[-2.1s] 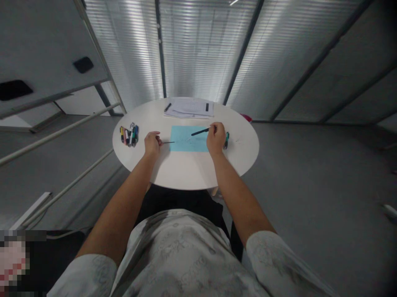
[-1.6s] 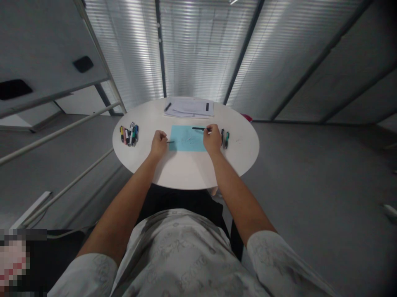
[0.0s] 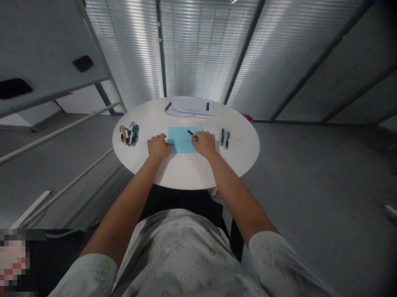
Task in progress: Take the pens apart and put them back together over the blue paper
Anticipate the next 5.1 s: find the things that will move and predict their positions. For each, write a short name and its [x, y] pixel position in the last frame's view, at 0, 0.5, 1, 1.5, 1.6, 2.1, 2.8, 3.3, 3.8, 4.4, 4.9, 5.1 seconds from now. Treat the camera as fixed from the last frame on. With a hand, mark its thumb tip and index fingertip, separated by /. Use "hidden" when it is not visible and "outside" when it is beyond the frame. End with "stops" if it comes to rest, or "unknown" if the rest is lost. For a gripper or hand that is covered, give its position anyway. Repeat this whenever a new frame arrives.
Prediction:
black pen barrel: [194, 135] [194, 135] [194, 135] [194, 135] [194, 135] [194, 135] [196, 135] [196, 135] [199, 127] [196, 131] stops
thin ink refill: [169, 144] [171, 144] [178, 142] [189, 135] [188, 137] [187, 137] [187, 137] [187, 137] [187, 137] [187, 137] [191, 138] [187, 137]
small pen spring: hidden hidden hidden hidden [177, 139] [191, 159] stops
dark gray pen: [223, 137] [223, 137] [223, 137] [223, 137] [223, 137] [223, 137] [217, 133] [214, 132] [218, 134] [214, 135] stops
left hand: [168, 144]/[167, 138] [169, 143]/[170, 144] [173, 143]/[174, 141] [175, 139]/[176, 141] [179, 140]/[179, 140] [166, 135]/[170, 132] [163, 142]/[167, 141] [163, 142]/[166, 142] [163, 143]/[166, 142] [185, 142]/[183, 143] [190, 140]/[189, 141] [186, 136]/[186, 137]
right hand: [193, 140]/[192, 139] [191, 143]/[188, 140] [185, 143]/[184, 143] [196, 138]/[196, 139] [195, 139]/[195, 140] [207, 135]/[205, 133] [203, 138]/[200, 134] [201, 138]/[201, 137] [204, 133]/[203, 130] [201, 134]/[199, 132] [200, 135]/[196, 131] [198, 134]/[195, 130]

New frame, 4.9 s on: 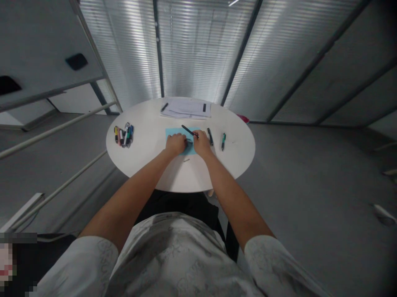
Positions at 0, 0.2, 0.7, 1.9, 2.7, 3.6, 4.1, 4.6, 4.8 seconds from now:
thin ink refill: [187, 139] [183, 139] [179, 138] [181, 139] [179, 138] [180, 138] [181, 138] [185, 137] [176, 131]
left hand: [185, 141]/[185, 142] [181, 137]/[182, 138] [171, 135]/[169, 133] [172, 137]/[172, 134] [170, 140]/[172, 137] [172, 141]/[174, 139] [172, 142]/[174, 139] [172, 141]/[175, 139] [174, 138]/[175, 141]
right hand: [196, 136]/[192, 132] [194, 135]/[191, 131] [188, 137]/[185, 135] [189, 131]/[187, 133] [186, 133]/[189, 131] [194, 135]/[193, 132] [195, 140]/[190, 137] [193, 139]/[193, 139] [187, 136]/[187, 136]

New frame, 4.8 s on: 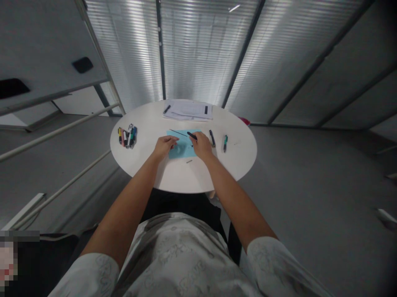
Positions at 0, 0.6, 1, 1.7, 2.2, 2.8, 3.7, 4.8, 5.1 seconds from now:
black pen barrel: [194, 137] [190, 141] [188, 141] [188, 144] [187, 142] [199, 131] [196, 135] [193, 138] [190, 141]
thin ink refill: [179, 133] [170, 134] [169, 133] [171, 134] [174, 136] hidden hidden hidden hidden
small pen spring: [189, 162] [189, 162] [189, 162] [189, 162] [189, 162] [189, 162] hidden [179, 136] [180, 138]
left hand: [177, 139]/[178, 142] [176, 135]/[176, 138] [173, 133]/[174, 136] [174, 134]/[174, 136] [180, 138]/[179, 142] [181, 143]/[181, 147] [191, 161]/[189, 162] [179, 133]/[178, 133] [177, 134]/[175, 135]
right hand: [190, 138]/[190, 137] [184, 142]/[185, 139] [184, 141]/[180, 135] [183, 144]/[179, 138] [184, 142]/[178, 137] [198, 131]/[195, 124] [192, 135]/[190, 130] [190, 138]/[187, 133] [186, 140]/[181, 135]

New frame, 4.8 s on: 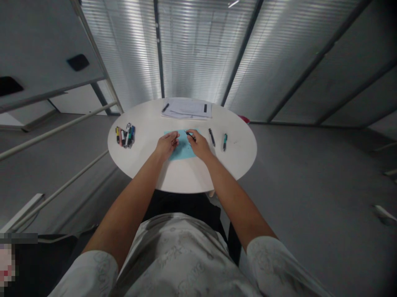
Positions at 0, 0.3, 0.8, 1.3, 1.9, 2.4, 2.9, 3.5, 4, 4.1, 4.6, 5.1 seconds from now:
left hand: [178, 132]/[177, 132] [176, 133]/[173, 134] [177, 134]/[174, 134] [178, 134]/[176, 135] [180, 137]/[178, 137] [181, 138]/[180, 139] [179, 139]/[179, 137] [178, 142]/[179, 139] [179, 141]/[180, 137] [180, 141]/[181, 137] [183, 142]/[182, 141] [179, 137]/[177, 138]
right hand: [189, 137]/[186, 132] [185, 139]/[180, 134] [184, 140]/[178, 135] [184, 140]/[178, 136] [184, 141]/[179, 136] [183, 142]/[180, 140] [188, 139]/[186, 136] [188, 145]/[188, 143] [184, 140]/[183, 137] [183, 141]/[182, 139] [184, 141]/[181, 140] [181, 141]/[181, 136]

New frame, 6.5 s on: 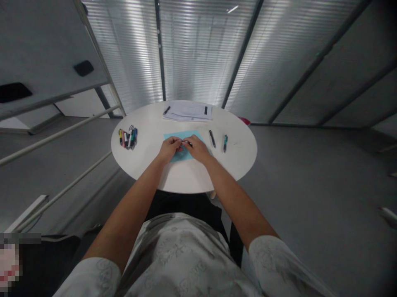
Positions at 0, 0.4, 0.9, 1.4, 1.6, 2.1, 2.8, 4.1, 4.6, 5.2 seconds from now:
small pen tip cone: [182, 142] [182, 142] [181, 141] [179, 139] [179, 140] [179, 139] [178, 138] stops
left hand: [183, 141]/[181, 142] [183, 142]/[181, 142] [182, 141]/[181, 140] [181, 139]/[177, 137] [181, 139]/[179, 139] [181, 139]/[178, 139] [180, 138]/[178, 137] [179, 135]/[176, 138] stops

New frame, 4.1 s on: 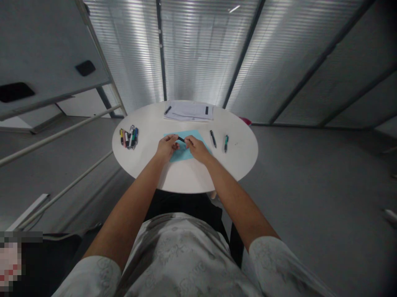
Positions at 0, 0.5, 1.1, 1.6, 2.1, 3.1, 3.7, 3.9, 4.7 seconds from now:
black pen barrel: [187, 142] [186, 143] [185, 142] [186, 141] [185, 141] [183, 141] [189, 133] [195, 134] [203, 136]
small pen tip cone: [177, 137] [177, 137] [176, 136] [176, 136] [177, 136] [174, 135] [176, 134] [182, 138] [190, 138]
right hand: [186, 141]/[184, 143] [184, 145]/[185, 142] [184, 144]/[184, 141] [185, 141]/[183, 145] [185, 141]/[184, 141] [184, 145]/[185, 142] [200, 128]/[193, 131] [210, 124]/[197, 130] [220, 124]/[212, 134]

